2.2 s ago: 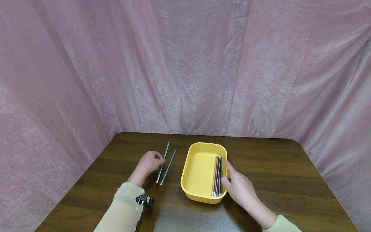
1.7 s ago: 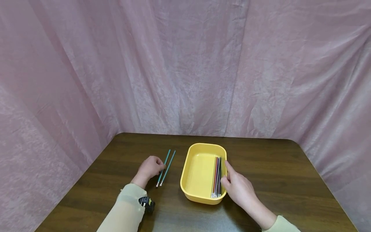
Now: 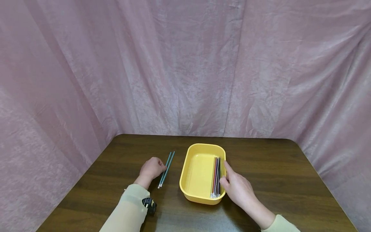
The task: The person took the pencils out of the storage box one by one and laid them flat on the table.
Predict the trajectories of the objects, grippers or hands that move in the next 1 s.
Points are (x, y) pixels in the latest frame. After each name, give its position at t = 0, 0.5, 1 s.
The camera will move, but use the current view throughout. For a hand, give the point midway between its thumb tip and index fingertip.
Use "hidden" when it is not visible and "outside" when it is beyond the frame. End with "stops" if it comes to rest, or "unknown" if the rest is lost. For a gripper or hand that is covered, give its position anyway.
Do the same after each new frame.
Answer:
left hand: (162, 168) (170, 160) (186, 159)

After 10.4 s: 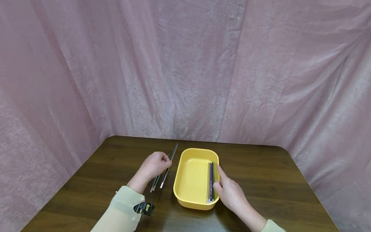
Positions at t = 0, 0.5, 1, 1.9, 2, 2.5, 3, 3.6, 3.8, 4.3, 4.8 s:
black pencil: (169, 166) (162, 171) (156, 173) (155, 171) (155, 171) (157, 172) stops
left hand: (166, 164) (161, 167) (155, 168) (151, 170) (151, 170) (152, 171) (153, 171) (153, 167) (154, 166) (167, 160) (177, 161)

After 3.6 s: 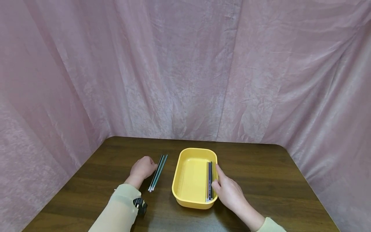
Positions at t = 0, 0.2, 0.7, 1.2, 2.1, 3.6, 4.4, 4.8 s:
left hand: (151, 167) (153, 165) (166, 160) (176, 161) (190, 167) (201, 179) (203, 181) (203, 182)

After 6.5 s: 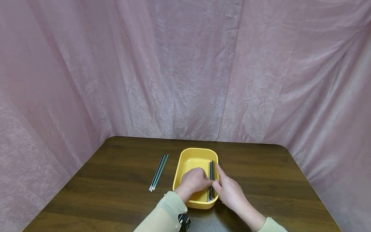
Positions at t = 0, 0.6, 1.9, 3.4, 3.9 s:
dark blue pencil: (212, 180) (211, 181) (208, 180) (194, 167) (186, 164)
left hand: (207, 183) (208, 183) (204, 181) (190, 167) (182, 163)

